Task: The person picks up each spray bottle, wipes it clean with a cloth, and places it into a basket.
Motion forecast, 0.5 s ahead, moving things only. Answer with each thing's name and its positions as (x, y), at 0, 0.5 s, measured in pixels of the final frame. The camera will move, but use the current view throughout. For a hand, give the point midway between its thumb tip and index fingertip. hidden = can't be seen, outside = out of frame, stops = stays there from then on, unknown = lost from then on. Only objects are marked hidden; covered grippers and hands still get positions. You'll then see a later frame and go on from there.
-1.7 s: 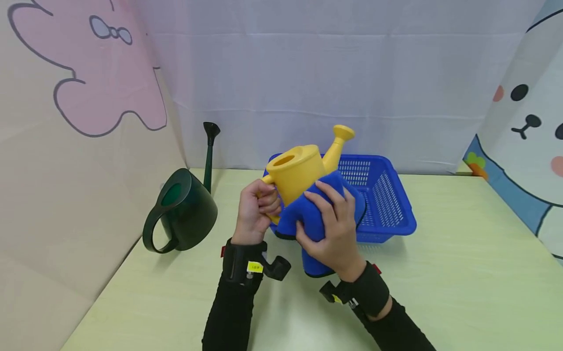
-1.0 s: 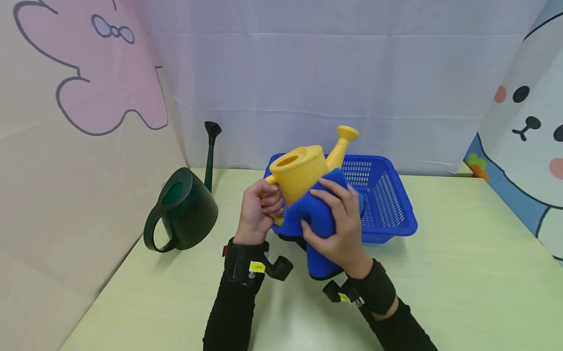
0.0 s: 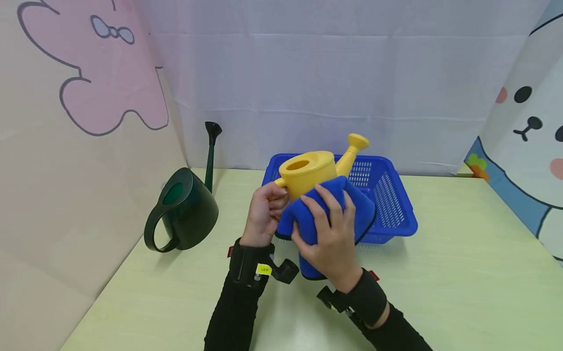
right hand: (300, 212) (322, 197)

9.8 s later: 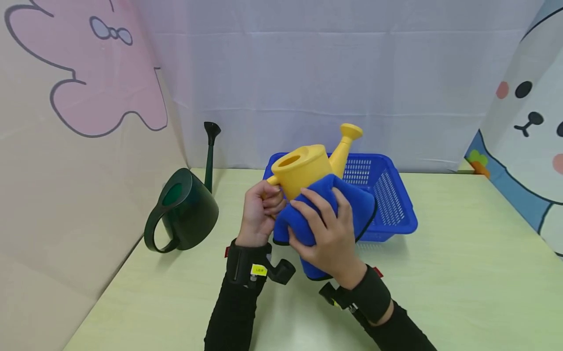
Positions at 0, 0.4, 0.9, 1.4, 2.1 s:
blue cloth: (321, 219) (324, 218) (324, 217) (320, 219) (332, 216)
right hand: (291, 217) (311, 204) (316, 198) (290, 216) (327, 195)

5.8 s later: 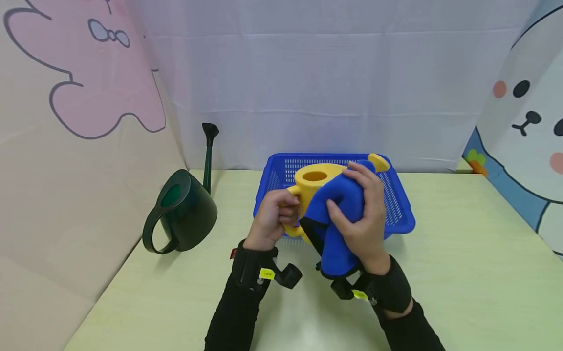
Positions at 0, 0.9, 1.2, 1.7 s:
left hand: (291, 204) (289, 199) (284, 198) (279, 199)
right hand: (337, 187) (301, 206) (317, 198) (324, 193)

